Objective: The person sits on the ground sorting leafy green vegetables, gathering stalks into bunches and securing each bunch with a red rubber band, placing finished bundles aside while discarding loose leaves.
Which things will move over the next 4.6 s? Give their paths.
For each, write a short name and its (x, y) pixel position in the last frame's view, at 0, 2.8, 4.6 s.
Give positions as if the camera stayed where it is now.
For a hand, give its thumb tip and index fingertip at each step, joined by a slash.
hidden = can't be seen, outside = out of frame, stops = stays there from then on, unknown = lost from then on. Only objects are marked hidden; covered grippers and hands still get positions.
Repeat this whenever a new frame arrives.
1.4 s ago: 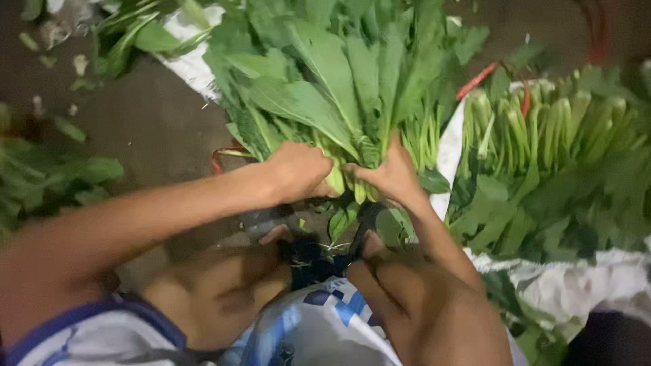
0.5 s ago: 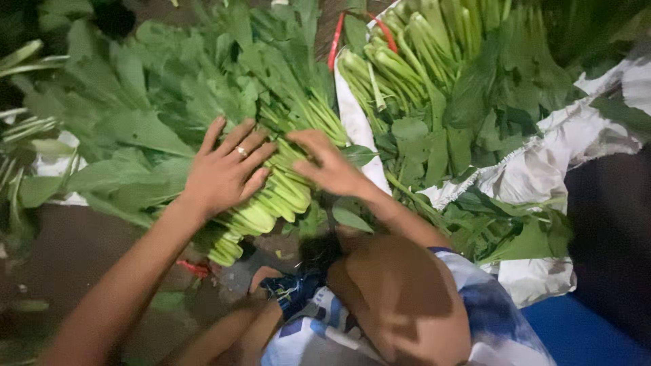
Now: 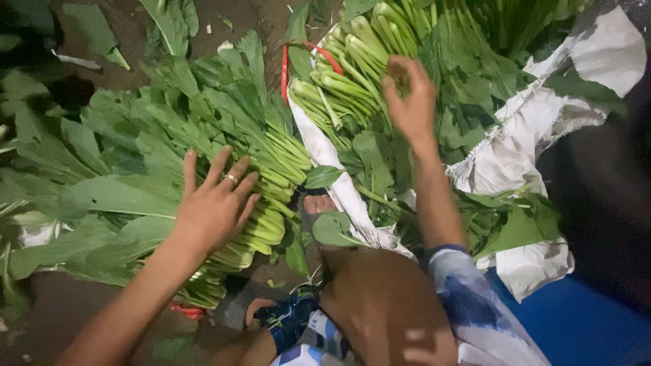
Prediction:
left hand: (254, 198)/(252, 173) (423, 231)/(451, 206) (351, 190)/(385, 176)

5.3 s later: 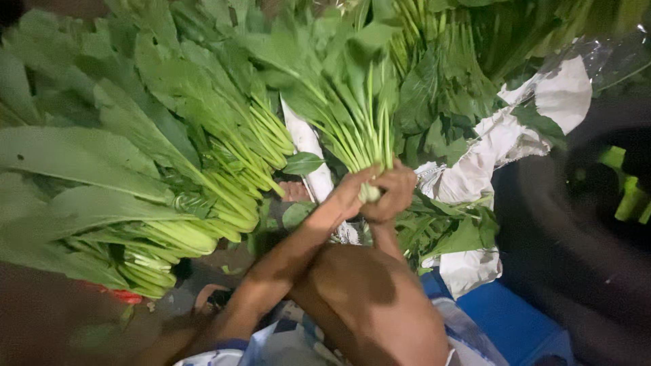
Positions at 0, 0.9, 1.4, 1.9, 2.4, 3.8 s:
red plastic tie: (122, 296) (122, 296) (122, 296) (122, 296) (279, 51) (261, 176)
handful of long-stemmed greens: (346, 112) (376, 98) (409, 87) (189, 116) hidden hidden
left hand: (375, 161)/(392, 159) (387, 186)/(382, 182) (243, 204)/(226, 167) (254, 197)/(259, 161) (244, 175)/(245, 142) (210, 153)/(207, 118)
right hand: (377, 186)/(377, 177) (387, 169)/(368, 146) (345, 141)/(361, 111) (256, 190)/(248, 132) (282, 71)/(267, 47) (274, 142)/(251, 136)

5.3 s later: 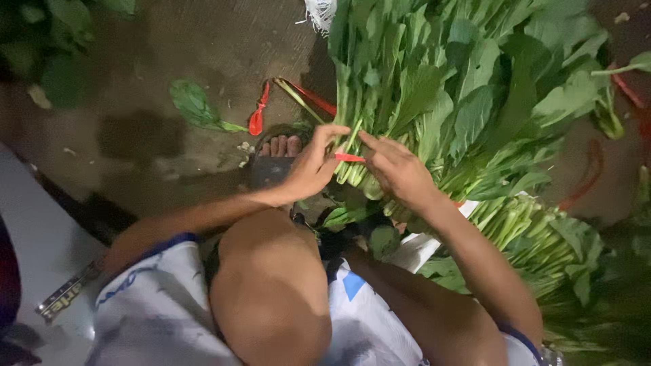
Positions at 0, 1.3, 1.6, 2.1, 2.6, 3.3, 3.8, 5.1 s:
red plastic tie: (349, 158) (341, 150) (327, 144) (320, 127) (297, 82) (306, 117) (317, 131) (405, 155)
left hand: (340, 155)/(343, 123) (350, 185)/(349, 176) (340, 185)/(336, 178) (326, 164)/(328, 157) (264, 97)/(253, 89) (280, 95)/(277, 82) (282, 101)/(272, 92) (360, 148)/(392, 95)
right hand: (368, 167)/(367, 154) (357, 160)/(343, 142) (345, 158)/(335, 140) (343, 141)/(338, 129) (341, 134)/(338, 124) (341, 146)/(339, 136) (340, 152)/(339, 144) (374, 152)/(370, 133)

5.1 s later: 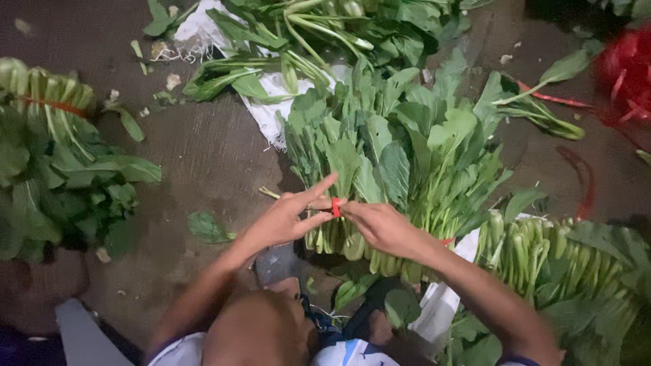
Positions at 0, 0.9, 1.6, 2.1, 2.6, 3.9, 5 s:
large bundle of leafy greens: (392, 173) (392, 173) (392, 173) (375, 195) (352, 171) (329, 168) (282, 150)
red plastic tie: (337, 207) (412, 259) (427, 264) (387, 246) (356, 224) (344, 209) (272, 206)
left hand: (329, 219)/(334, 171) (392, 287)/(396, 286) (422, 263)/(435, 241) (397, 246)/(384, 256) (315, 200)/(302, 225) (337, 207)/(343, 224) (214, 185)/(228, 200)
right hand: (349, 220)/(340, 206) (394, 278)/(423, 227) (417, 269)/(404, 272) (425, 255)/(425, 243) (395, 225)/(389, 215) (281, 237)/(306, 186) (340, 161)/(318, 173)

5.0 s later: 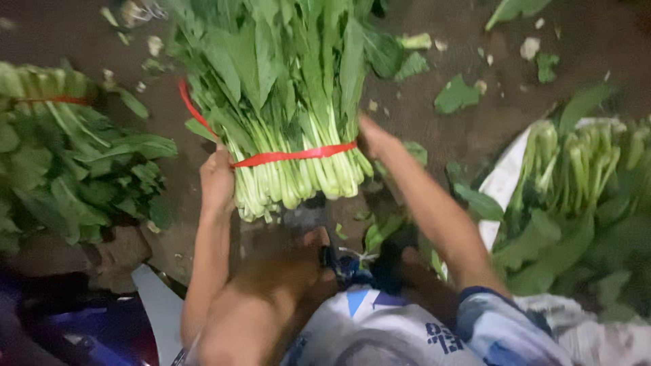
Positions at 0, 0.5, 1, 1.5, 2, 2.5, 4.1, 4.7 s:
large bundle of leafy greens: (285, 91) (377, 95) (350, 110) (403, 69) (385, 96) (390, 2) (352, 22) (352, 22)
red plastic tie: (285, 156) (271, 146) (148, 96) (176, 30) outside (332, 55) (348, 1) (387, 34)
left hand: (220, 144)/(238, 156) (261, 153)/(262, 166) (268, 153)/(279, 172) (283, 191)/(297, 212) (267, 90)/(291, 115) outside (61, 83)/outside (38, 71)/outside
right hand: (348, 91)/(329, 110) (380, 88)/(360, 95) (401, 89)/(385, 94) (397, 86)/(385, 92) (395, 82)/(386, 90) (440, 96)/(431, 102) (346, 13)/(336, 28) (384, 46)/(371, 55)

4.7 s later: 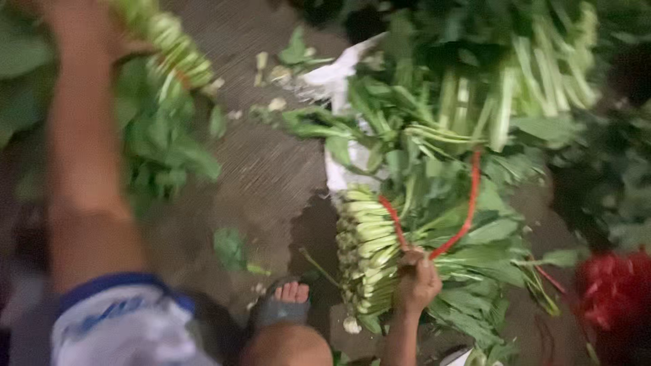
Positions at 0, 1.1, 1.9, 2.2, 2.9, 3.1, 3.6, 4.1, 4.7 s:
red plastic tie: (432, 254) (416, 224) (427, 278) (408, 249) (404, 233) (406, 228) (408, 225) (408, 219) (411, 218)
thin bare green stalk: (319, 267) (319, 267) (319, 267) (319, 267) (319, 267) (319, 267) (319, 267) (326, 273) (333, 278)
left hand: (158, 50)/(92, 4) (365, 282)/(388, 233) (380, 260)/(383, 257) (386, 250)/(386, 247) (389, 255)/(388, 249) (388, 253)/(387, 249) (389, 250)/(390, 246) (384, 252)/(389, 238) (411, 235)/(396, 235)
right hand: (427, 259)/(413, 255) (433, 241)/(420, 255) (428, 300)/(414, 299) (404, 263)/(408, 252) (393, 259)/(397, 253) (385, 254)/(387, 253) (391, 250)/(389, 247) (416, 236)/(418, 237) (372, 305)/(358, 299)

